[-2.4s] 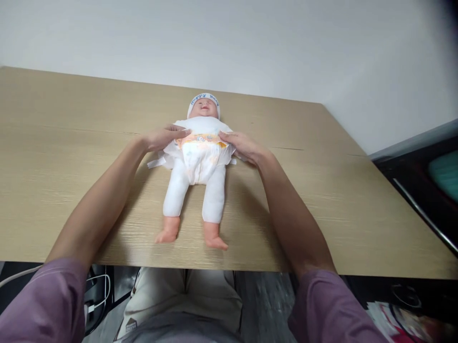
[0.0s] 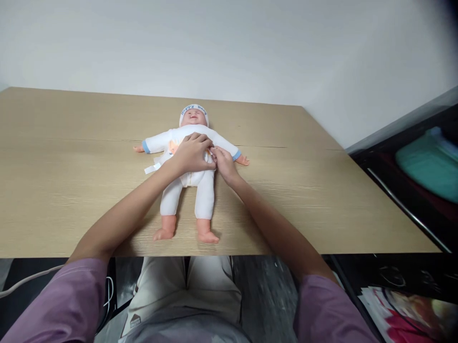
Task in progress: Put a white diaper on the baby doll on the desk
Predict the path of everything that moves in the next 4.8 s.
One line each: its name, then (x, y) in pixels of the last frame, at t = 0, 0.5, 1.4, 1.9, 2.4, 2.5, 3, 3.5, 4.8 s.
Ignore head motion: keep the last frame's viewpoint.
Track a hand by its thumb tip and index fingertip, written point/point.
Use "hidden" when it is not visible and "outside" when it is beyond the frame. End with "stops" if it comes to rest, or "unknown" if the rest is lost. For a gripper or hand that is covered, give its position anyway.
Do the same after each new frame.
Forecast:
left hand: (212, 162)/(214, 151) (214, 162)/(214, 152) (192, 141)/(194, 131) (161, 168)/(154, 169) (171, 144)/(165, 152) (178, 144)/(171, 152) (160, 147)/(153, 156) (154, 157)/(149, 161) (185, 140)/(177, 149)
right hand: (209, 142)/(216, 157) (209, 144)/(213, 157) (220, 157)/(203, 153) (181, 148)/(178, 148) (172, 156)/(170, 146) (174, 156)/(169, 143) (179, 154)/(175, 143) (176, 145)/(168, 140) (175, 151)/(186, 142)

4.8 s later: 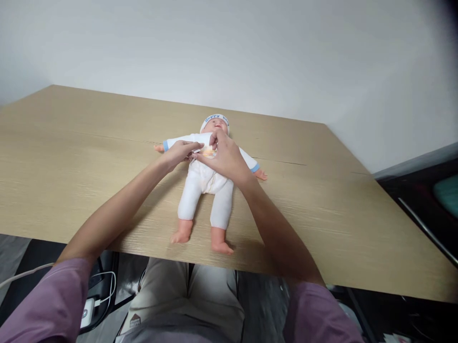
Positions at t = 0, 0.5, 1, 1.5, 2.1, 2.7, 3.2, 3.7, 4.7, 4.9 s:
left hand: (205, 146)/(196, 154) (204, 148)/(198, 147) (199, 144)/(193, 146) (205, 194)/(195, 194) (203, 189)/(198, 190) (203, 190)/(195, 185) (202, 187)/(187, 174) (204, 183)/(200, 183) (197, 174)/(190, 172) (192, 176)/(188, 165)
right hand: (194, 156)/(206, 148) (202, 148)/(209, 157) (216, 144)/(218, 145) (214, 201)/(215, 202) (211, 193)/(211, 194) (210, 194)/(217, 189) (216, 188)/(227, 186) (213, 188)/(219, 193) (224, 191)/(227, 186) (229, 198)/(236, 178)

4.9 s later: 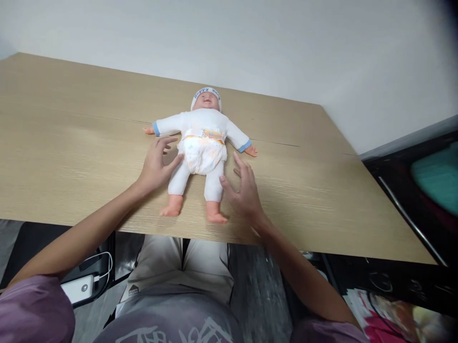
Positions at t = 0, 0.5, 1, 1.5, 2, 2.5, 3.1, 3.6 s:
baby doll in white outfit: (203, 138) (202, 138) (205, 138) (237, 178) (198, 326) (192, 312) (192, 311) (190, 315)
white diaper with orange waistband: (202, 152) (202, 152) (204, 151) (253, 199) (219, 342) (209, 322) (211, 330) outside
left hand: (183, 155)/(179, 144) (173, 132)/(168, 128) (181, 129)/(172, 122) (188, 176)/(170, 167) outside/(136, 321) (151, 327)/(137, 312) (202, 308)/(200, 301) outside
right hand: (220, 177)/(228, 157) (232, 138)/(237, 129) (227, 135)/(233, 134) (254, 144)/(250, 136) (207, 274)/(198, 251) (212, 274)/(209, 266) (210, 265)/(206, 258) (260, 334)/(243, 338)

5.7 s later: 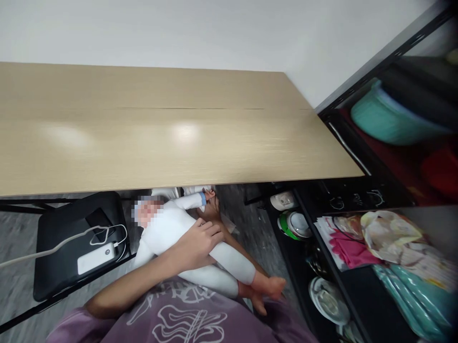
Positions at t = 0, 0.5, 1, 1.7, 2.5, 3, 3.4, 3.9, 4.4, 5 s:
baby doll in white outfit: (188, 244) (186, 245) (187, 245) (185, 243) (186, 244) (183, 246) (182, 258) (197, 217) (190, 183) (184, 147)
white diaper with orange waistband: (210, 214) (207, 212) (211, 213) (207, 204) (200, 194) stops
left hand: (218, 255)/(219, 245) (217, 255)/(218, 244) (218, 256)/(219, 244) (216, 253)/(218, 242) (218, 257)/(223, 246) (153, 250)/(142, 244) (151, 267)/(134, 251) (159, 197)/(152, 177) (160, 170)/(156, 162) (160, 138)/(153, 131)
right hand: (197, 206)/(203, 192) (205, 189)/(209, 181) (214, 188)/(216, 182) (205, 206)/(213, 193) (194, 212)/(187, 200) (178, 209)/(175, 206) (175, 215)/(168, 210) (225, 180)/(223, 170) (217, 162)/(217, 158) (208, 136)/(211, 133)

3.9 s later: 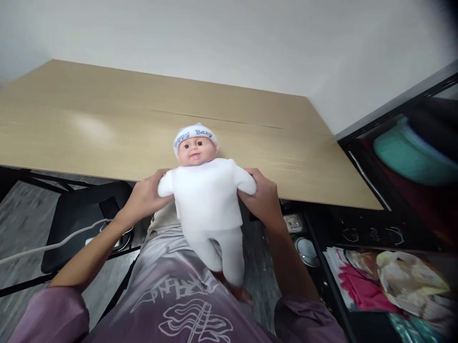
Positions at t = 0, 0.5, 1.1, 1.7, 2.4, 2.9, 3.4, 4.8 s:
baby doll in white outfit: (210, 215) (206, 183) (203, 148) (204, 122) (204, 119) stops
white diaper with orange waistband: (214, 196) (214, 196) (214, 196) (214, 196) (214, 196) (214, 196) (214, 196) (221, 253)
left hand: (176, 192)/(171, 173) (178, 168)/(175, 160) (181, 139)/(175, 133) (185, 119)/(179, 113) (171, 119)/(166, 112) (163, 114)/(164, 112) (161, 113)/(159, 119) (216, 260)/(214, 234)
right hand: (239, 186)/(239, 177) (232, 170)/(233, 166) (226, 144)/(229, 142) (224, 123)/(226, 121) (234, 128)/(238, 122) (241, 129)/(242, 124) (243, 130)/(243, 129) (228, 257)/(228, 244)

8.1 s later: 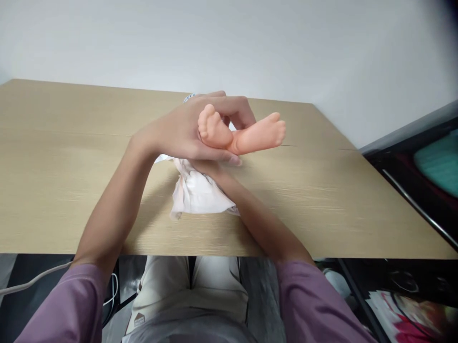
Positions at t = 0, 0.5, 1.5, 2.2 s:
baby doll in white outfit: (208, 138) (199, 140) (196, 150) (198, 148)
white diaper with orange waistband: (200, 212) (201, 189) (198, 188) (198, 182)
left hand: (242, 163)/(246, 137) (236, 179)/(240, 152) (162, 203)/(183, 195) (182, 190)/(181, 188)

